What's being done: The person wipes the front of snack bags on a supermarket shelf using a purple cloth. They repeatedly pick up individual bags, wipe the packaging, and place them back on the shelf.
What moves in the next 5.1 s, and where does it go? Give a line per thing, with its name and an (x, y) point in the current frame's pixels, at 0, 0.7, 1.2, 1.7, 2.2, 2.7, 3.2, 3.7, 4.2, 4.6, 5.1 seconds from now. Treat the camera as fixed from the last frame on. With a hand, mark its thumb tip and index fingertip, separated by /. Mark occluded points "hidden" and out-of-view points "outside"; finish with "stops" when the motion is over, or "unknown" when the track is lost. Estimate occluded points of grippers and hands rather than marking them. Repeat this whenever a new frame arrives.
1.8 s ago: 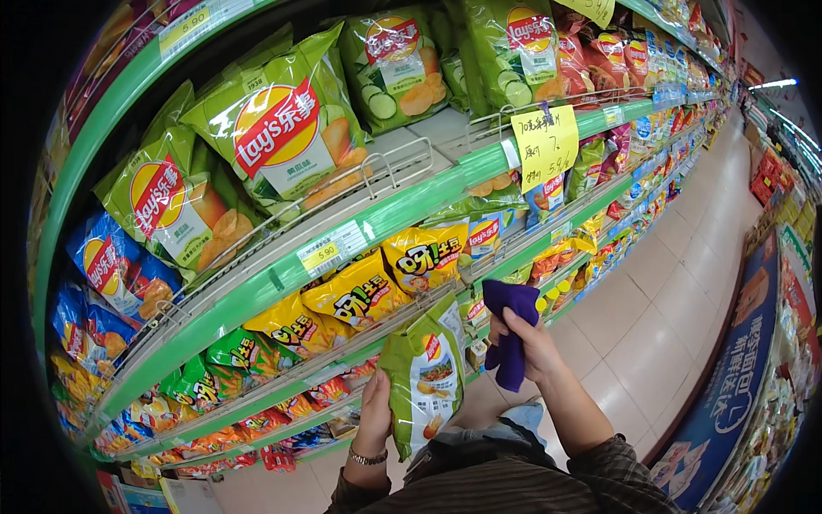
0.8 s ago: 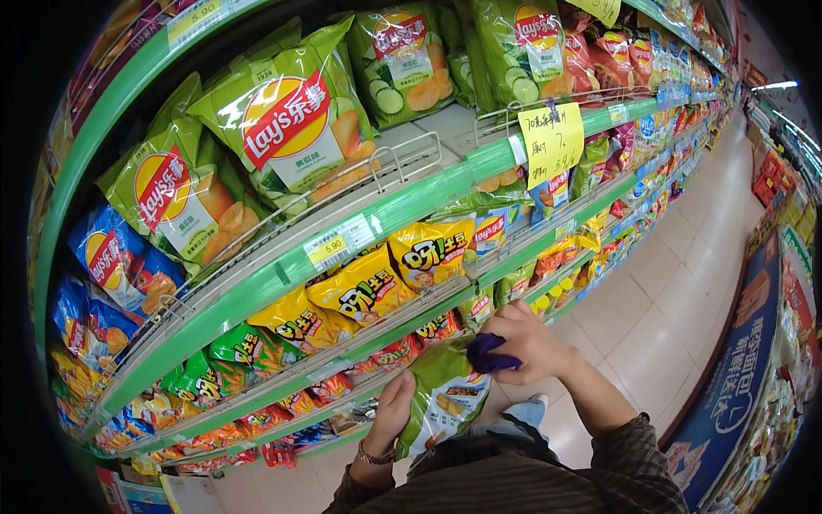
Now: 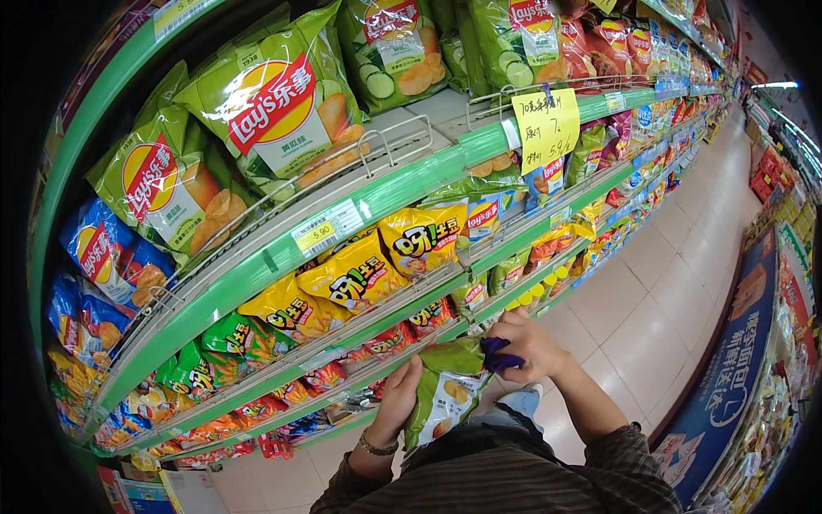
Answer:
purple cloth: (498, 355) (483, 338) (466, 357) (460, 371) (469, 359) (450, 393) (473, 301) (494, 358) (507, 352) (514, 324) (466, 377)
green Lay's chip bag: (446, 392) (437, 350) (424, 345) (415, 341) (412, 339) (413, 340) (435, 366) (437, 351) (442, 347) (447, 356) (390, 335)
left hand: (416, 359)/(429, 349) (390, 343)/(410, 329) (381, 352)/(392, 329) (365, 355)/(377, 332) (368, 344)/(390, 324) (373, 338)/(405, 321) (394, 349)/(420, 339) (383, 346)/(404, 324) (420, 346)/(412, 328) (403, 345)/(411, 347) (335, 338)/(344, 326)
right hand: (507, 373)/(499, 364) (480, 358)/(481, 336) (472, 382)/(468, 356) (467, 391)/(455, 375) (477, 381)/(470, 358) (463, 432)/(444, 414) (467, 324)/(461, 294) (465, 363)/(459, 350) (464, 381)/(465, 347) (497, 341)/(491, 325) (447, 382)/(440, 352)

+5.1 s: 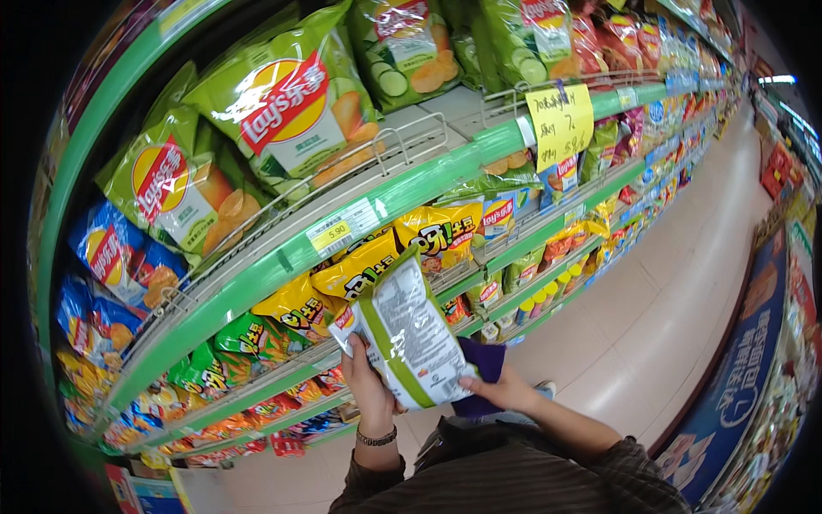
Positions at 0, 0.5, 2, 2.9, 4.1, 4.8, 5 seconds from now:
purple cloth: (480, 375) (465, 300) (417, 48) (575, 279) (551, 319) (439, 337) (439, 341)
green Lay's chip bag: (405, 334) (395, 270) hidden hidden hidden hidden hidden
green Lay's chip bag: (406, 46) (406, 46) (418, 63) (581, 176) (477, 309) (497, 319) (488, 322)
left hand: (349, 338)/(358, 326) (378, 351)/(321, 304) (414, 376)/(419, 359) (455, 374)/(442, 342) (408, 344)/(412, 316) (402, 345)/(426, 326) (393, 348)/(415, 330)
right hand: (462, 381)/(455, 350) (444, 272)/(432, 270) (371, 25)/(382, 8) (575, 261)/(598, 203) (568, 308)/(576, 283) (475, 344)/(458, 305) (458, 377)/(433, 334)

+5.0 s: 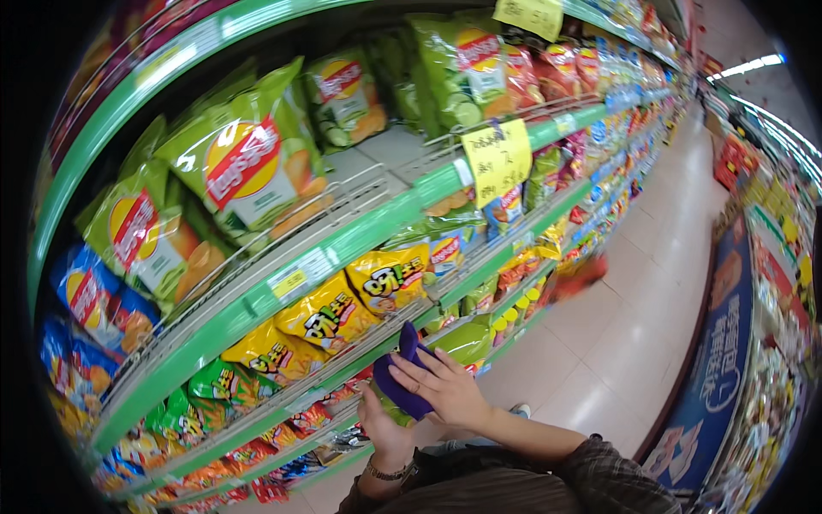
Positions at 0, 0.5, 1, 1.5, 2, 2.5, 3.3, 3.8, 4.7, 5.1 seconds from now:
purple cloth: (403, 375) (415, 391) (480, 390) (492, 426) hidden hidden (509, 383) (535, 334) (515, 367) (506, 381)
green Lay's chip bag: (450, 353) (452, 375) (518, 391) (515, 436) hidden hidden hidden (533, 369) (520, 366) (514, 365)
red and black Lay's chip bag: (578, 278) (578, 278) (578, 278) (578, 278) (537, 378) (581, 350) (509, 331) (564, 259) (481, 32) hidden
left hand: (360, 385)/(380, 367) (378, 386)/(390, 375) (470, 391)/(470, 381) (484, 425)/(476, 417) (504, 423)/(492, 416) (533, 387)/(526, 375) (496, 353)/(491, 347) (553, 280)/(543, 298) (479, 365)/(480, 355) (479, 371)/(492, 381)
right hand: (425, 407)/(396, 368) (416, 427)/(413, 380) (488, 407)/(501, 354) (562, 385)/(568, 385) (543, 385)/(546, 390) (575, 357)/(575, 362) (579, 338)/(583, 322) (592, 289)/(601, 258) (495, 5)/(493, 12) outside

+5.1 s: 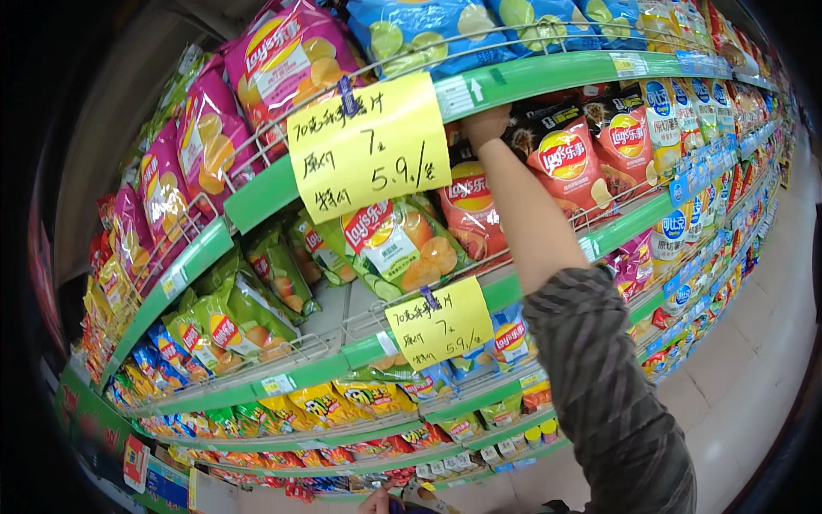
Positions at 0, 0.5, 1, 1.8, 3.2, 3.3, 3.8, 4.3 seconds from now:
purple cloth: (405, 506) (424, 484) (360, 485) (368, 494) (367, 486) (359, 477) (370, 497) (424, 492)
green Lay's chip bag: (424, 499) (436, 509) (350, 511) (348, 510) (348, 504) (353, 508) (338, 489) (378, 488)
left hand: (383, 489)/(393, 500) (415, 462)/(417, 438) (352, 460)/(349, 438) (349, 458)/(358, 453) (329, 473)/(329, 473) (337, 477)/(335, 478) (310, 457)/(313, 450) (335, 472)/(344, 479)
right hand: (462, 86)/(488, 79) (434, 481)/(428, 444) (385, 482)/(385, 471) (373, 506)/(368, 496) outside/(368, 490) (342, 512)/(354, 483) outside/(368, 502) (414, 491)/(428, 473)

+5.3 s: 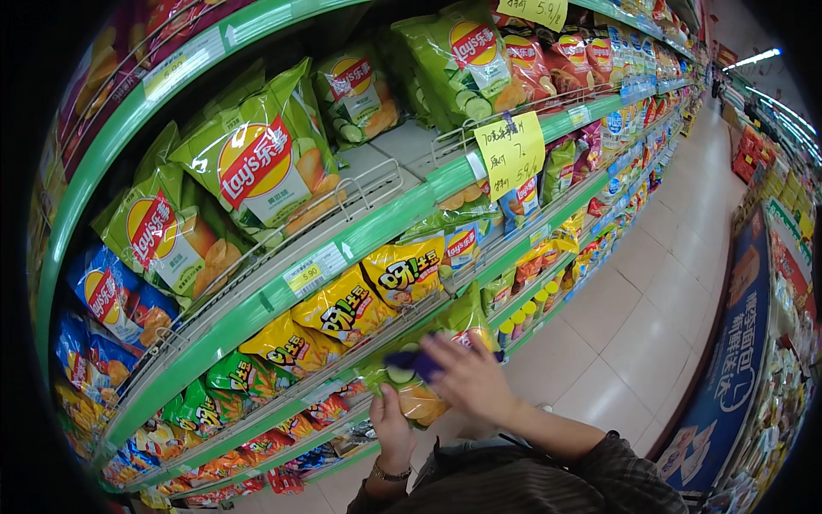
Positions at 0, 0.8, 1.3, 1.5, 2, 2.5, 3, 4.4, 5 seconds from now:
purple cloth: (421, 364) (415, 401) (424, 398) (426, 387) (432, 374) (460, 356) (520, 310) (429, 343) (482, 304)
green Lay's chip bag: (434, 360) (434, 350) (434, 359) (431, 365) (422, 360) (419, 337) (439, 373) (446, 374) (435, 352)
left hand: (382, 387)/(390, 374) (366, 385)/(392, 367) (375, 397)/(396, 377) (371, 402)/(389, 385) (368, 402)/(387, 386) (384, 396)/(402, 376) (400, 403)/(414, 402) (418, 391)/(418, 392) (413, 391)/(406, 401)
right hand: (438, 382)/(438, 371) (429, 425)/(421, 411) (433, 422)/(426, 399) (449, 409)/(443, 396) (455, 402)/(454, 395) (445, 391)/(446, 369) (507, 359)/(507, 315) (439, 344)/(437, 331) (474, 334)/(475, 303)

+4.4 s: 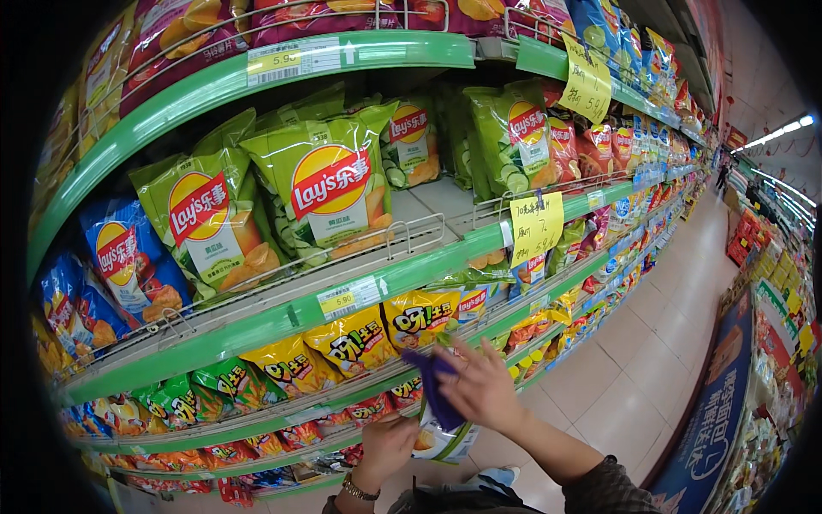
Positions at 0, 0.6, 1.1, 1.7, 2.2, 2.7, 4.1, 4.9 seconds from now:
purple cloth: (438, 385) (492, 357) (487, 406) (505, 324) (518, 223) (480, 214) (494, 268) (489, 259)
green Lay's chip bag: (444, 418) (439, 396) (458, 377) (462, 424) (347, 440) (337, 446) hidden hidden
left hand: (415, 430)/(415, 430) (412, 429)/(403, 437) (440, 442)/(433, 432) (428, 455)/(414, 419) (351, 466)/(339, 447) (336, 477)/(327, 463) (249, 367)/(236, 357) (318, 456)/(320, 442)
right hand: (447, 388)/(447, 376) (480, 383)/(484, 356) (471, 439)/(490, 392) (481, 429)/(478, 404) (520, 218)/(528, 217) (484, 201)/(469, 203) (491, 246)/(478, 234) (420, 153)/(419, 136)

